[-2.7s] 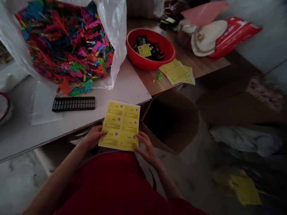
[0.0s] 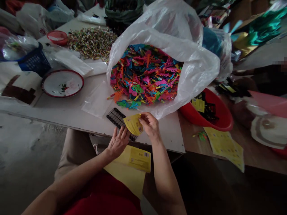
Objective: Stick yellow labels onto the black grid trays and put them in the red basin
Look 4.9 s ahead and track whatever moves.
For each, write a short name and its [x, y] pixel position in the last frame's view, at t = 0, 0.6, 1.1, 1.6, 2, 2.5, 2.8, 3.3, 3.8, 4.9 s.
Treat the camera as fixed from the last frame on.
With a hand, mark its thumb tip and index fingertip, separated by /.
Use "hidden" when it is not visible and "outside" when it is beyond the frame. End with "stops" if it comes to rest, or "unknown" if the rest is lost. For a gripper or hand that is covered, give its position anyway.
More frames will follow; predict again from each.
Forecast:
yellow label sheet: [130, 167] [130, 167] [130, 167] [130, 167] [130, 167] [130, 167] [130, 167] [130, 167] [130, 167] [132, 176]
black grid tray: [122, 124] [125, 125] [125, 125] [123, 124] [126, 124] [126, 122] [127, 123] [125, 123] [129, 123] [231, 115]
yellow label: [134, 124] [119, 120] [119, 120] [118, 119] [120, 119] [120, 120] [121, 121] [118, 121] [123, 119] [238, 112]
left hand: [127, 138]/[129, 129] [116, 135]/[117, 133] [109, 127]/[111, 121] [111, 128]/[113, 120] [108, 127]/[113, 121] [118, 119]/[123, 114] [118, 120]/[122, 112] [118, 125]/[121, 113] [112, 124]/[116, 115] [134, 158]/[134, 147]
right hand: [138, 119]/[138, 116] [121, 114]/[119, 112] [121, 113]/[119, 112] [121, 113]/[120, 106] [113, 134]/[115, 121] [120, 121]/[123, 113] [121, 127]/[123, 117] [118, 124]/[120, 115] [129, 131]/[134, 118] [146, 162]/[143, 159]

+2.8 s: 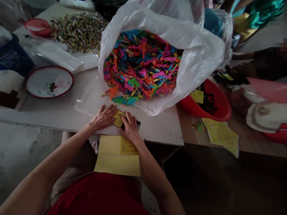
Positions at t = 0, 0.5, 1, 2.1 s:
yellow label sheet: [118, 155] [118, 155] [118, 155] [126, 171]
black grid tray: [124, 120] [123, 120] [127, 121] [234, 107]
yellow label: [118, 118] [115, 118] [120, 117] [242, 103]
left hand: [115, 118]/[118, 109] [115, 124]/[118, 111] [108, 123]/[112, 114] [133, 156]/[133, 145]
right hand: [119, 125]/[120, 115] [114, 123]/[117, 113] [127, 129]/[131, 116] [146, 159]/[142, 156]

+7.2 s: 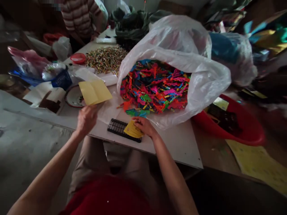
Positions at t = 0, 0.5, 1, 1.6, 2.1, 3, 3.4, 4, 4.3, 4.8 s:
black grid tray: [125, 130] [125, 130] [125, 130] [125, 130] [125, 130] [126, 128] [126, 130] [129, 125] [130, 126] [131, 127]
yellow label: [133, 129] [120, 127] [119, 127] [119, 128] [119, 128] [118, 127] [116, 128] [118, 125] [121, 126] [124, 128]
left hand: [95, 112]/[96, 106] [105, 133]/[107, 129] [103, 135]/[107, 131] [107, 134]/[110, 129] [109, 133]/[111, 128] [111, 137]/[114, 128] [111, 137]/[114, 128] [112, 136]/[116, 128] [116, 132]/[119, 126] [121, 133]/[123, 122]
right hand: [134, 124]/[131, 119] [121, 122]/[116, 118] [119, 121]/[115, 117] [119, 121]/[115, 118] [118, 120]/[113, 118] [119, 122]/[115, 117] [121, 120]/[118, 117] [118, 128]/[119, 118] [124, 128]/[125, 119] [125, 129]/[123, 121]

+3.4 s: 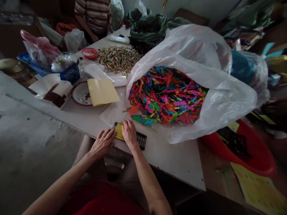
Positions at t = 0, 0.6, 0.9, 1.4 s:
black grid tray: [129, 136] [132, 130] [133, 131] [133, 133]
yellow label: [120, 132] [121, 128] [124, 130] [127, 133]
left hand: [113, 141]/[117, 132] [114, 138]/[119, 132] [118, 135]/[122, 129] [124, 138]/[127, 126]
right hand: [126, 124]/[123, 121] [120, 131]/[124, 122] [126, 132]/[129, 124] [128, 134]/[127, 125]

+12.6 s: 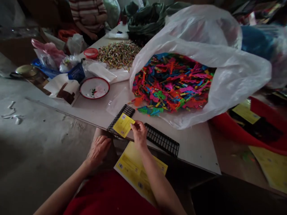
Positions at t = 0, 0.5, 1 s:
yellow label: [124, 125] [118, 125] [118, 124]
left hand: [110, 141]/[111, 139] [110, 136]/[107, 130] [115, 140]/[115, 131]
right hand: [131, 123]/[133, 122] [125, 123]/[127, 122] [124, 122]/[126, 121]

